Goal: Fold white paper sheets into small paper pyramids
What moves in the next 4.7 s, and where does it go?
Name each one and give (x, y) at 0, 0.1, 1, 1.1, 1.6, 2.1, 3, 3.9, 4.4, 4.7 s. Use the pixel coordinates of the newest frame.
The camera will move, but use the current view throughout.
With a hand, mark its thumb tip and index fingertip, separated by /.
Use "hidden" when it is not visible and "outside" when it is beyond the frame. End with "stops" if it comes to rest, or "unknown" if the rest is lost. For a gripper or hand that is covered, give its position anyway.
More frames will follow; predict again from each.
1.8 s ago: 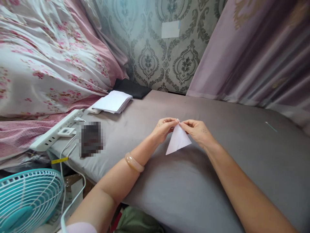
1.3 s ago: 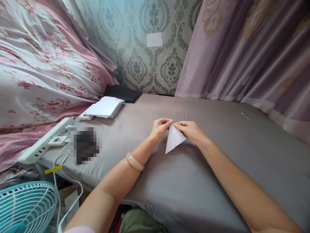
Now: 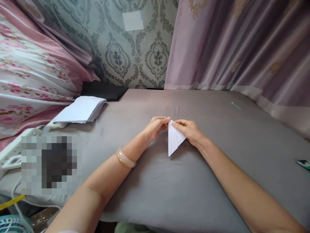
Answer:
folded white paper: (175, 138) (175, 135) (178, 127) (179, 127) (181, 128) (177, 128) (172, 132) (175, 133) (172, 133) (172, 133)
left hand: (173, 118)/(171, 123) (172, 116)/(172, 122) (178, 126)/(175, 126) (179, 126)/(176, 127) (180, 125)/(181, 125) (176, 126)/(174, 126) (165, 130)/(169, 127) (168, 134)/(170, 135) (161, 133)/(168, 134) (159, 135)/(168, 135)
right hand: (172, 123)/(172, 124) (174, 121)/(175, 122) (180, 116)/(182, 117) (181, 116)/(182, 117) (183, 114)/(182, 118) (178, 116)/(177, 114) (180, 133)/(174, 124) (185, 137)/(176, 133) (186, 140)/(177, 136) (184, 142)/(173, 133)

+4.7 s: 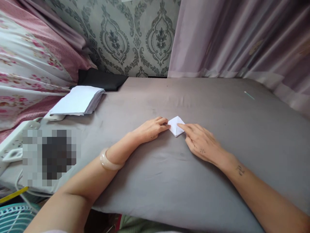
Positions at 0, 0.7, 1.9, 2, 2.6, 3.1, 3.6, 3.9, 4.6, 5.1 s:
left hand: (162, 128)/(172, 127) (156, 124)/(168, 125) (176, 126)/(178, 126) (176, 126)/(178, 127) (181, 130)/(179, 125) (177, 138)/(179, 121) (170, 128)/(170, 127) (170, 125)/(169, 127) (170, 120)/(169, 124) (169, 120)/(166, 124)
right hand: (189, 136)/(178, 126) (187, 139)/(176, 130) (184, 140)/(175, 131) (184, 140)/(175, 132) (189, 134)/(181, 126) (184, 136)/(176, 127) (183, 134)/(179, 128) (187, 128)/(183, 129) (187, 123)/(187, 128) (186, 123)/(188, 128)

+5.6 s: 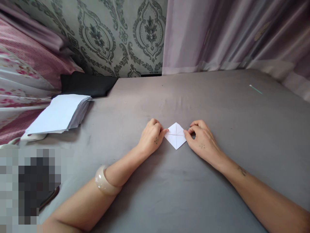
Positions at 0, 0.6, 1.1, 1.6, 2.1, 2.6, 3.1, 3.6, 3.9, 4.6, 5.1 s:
left hand: (166, 129)/(162, 133) (163, 125)/(163, 134) (165, 131)/(162, 133) (165, 135)/(180, 134) (165, 135)/(180, 135) (169, 137)/(180, 135) (149, 125)/(157, 123) (150, 125)/(157, 124) (158, 129)/(166, 131) (168, 132)/(168, 131) (171, 132)/(167, 128)
right hand: (186, 132)/(189, 136) (186, 132)/(189, 137) (185, 132)/(188, 137) (199, 135)/(191, 134) (201, 142)/(185, 137) (193, 137)/(180, 134) (178, 140)/(168, 133) (170, 144)/(164, 133) (174, 142)/(166, 134) (174, 131)/(175, 120) (175, 133)/(176, 127)

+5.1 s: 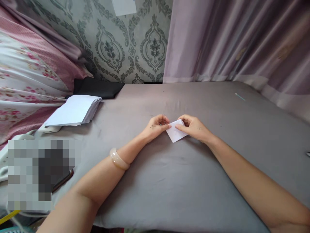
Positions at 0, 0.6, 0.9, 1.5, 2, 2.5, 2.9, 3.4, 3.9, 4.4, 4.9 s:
folded white paper: (176, 131) (174, 119) (174, 120) (173, 129) (171, 126) stops
left hand: (172, 126)/(169, 123) (174, 125)/(172, 120) (170, 123)/(169, 124) (167, 129)/(167, 131) (167, 128)/(163, 132) (165, 125)/(163, 131) stops
right hand: (175, 127)/(176, 123) (177, 121)/(179, 119) (177, 122)/(179, 114) (180, 129)/(175, 131) (179, 129)/(179, 132) (179, 126)/(182, 131) (178, 126)/(181, 130) (178, 126)/(182, 131) (181, 126)/(187, 132) (180, 126)/(185, 132) (181, 127)/(181, 126)

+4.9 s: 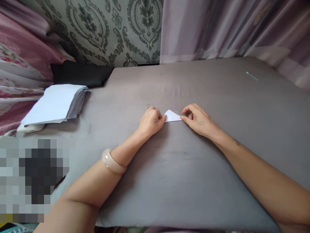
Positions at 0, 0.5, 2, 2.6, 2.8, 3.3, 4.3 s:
left hand: (165, 116)/(161, 121) (164, 113)/(159, 123) (159, 120)/(165, 122) (166, 130)/(167, 127) (167, 130)/(169, 121) (166, 128)/(169, 120) (169, 120)/(168, 117)
right hand: (183, 117)/(183, 115) (177, 123)/(169, 120) (174, 124)/(167, 118) (177, 122)/(169, 119) (179, 122)/(169, 114) (184, 118)/(172, 115) (179, 119)/(177, 116)

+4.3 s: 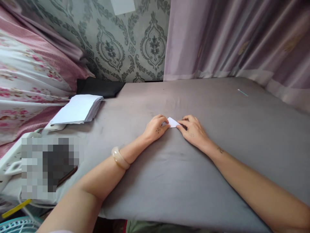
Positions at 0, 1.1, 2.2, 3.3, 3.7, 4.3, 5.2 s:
folded white paper: (172, 123) (175, 119) (170, 115) (177, 122) (177, 121) (177, 120) (174, 121)
left hand: (169, 125)/(169, 123) (177, 123)/(174, 121) (170, 117)/(168, 118) (174, 118)/(172, 125) (174, 119)/(172, 124) (175, 122)/(173, 124) (173, 121)/(169, 115)
right hand: (179, 125)/(177, 123) (180, 119)/(181, 119) (176, 125)/(173, 115) (180, 119)/(174, 125) (182, 117)/(180, 123) (181, 116)/(176, 122) (176, 120)/(179, 115)

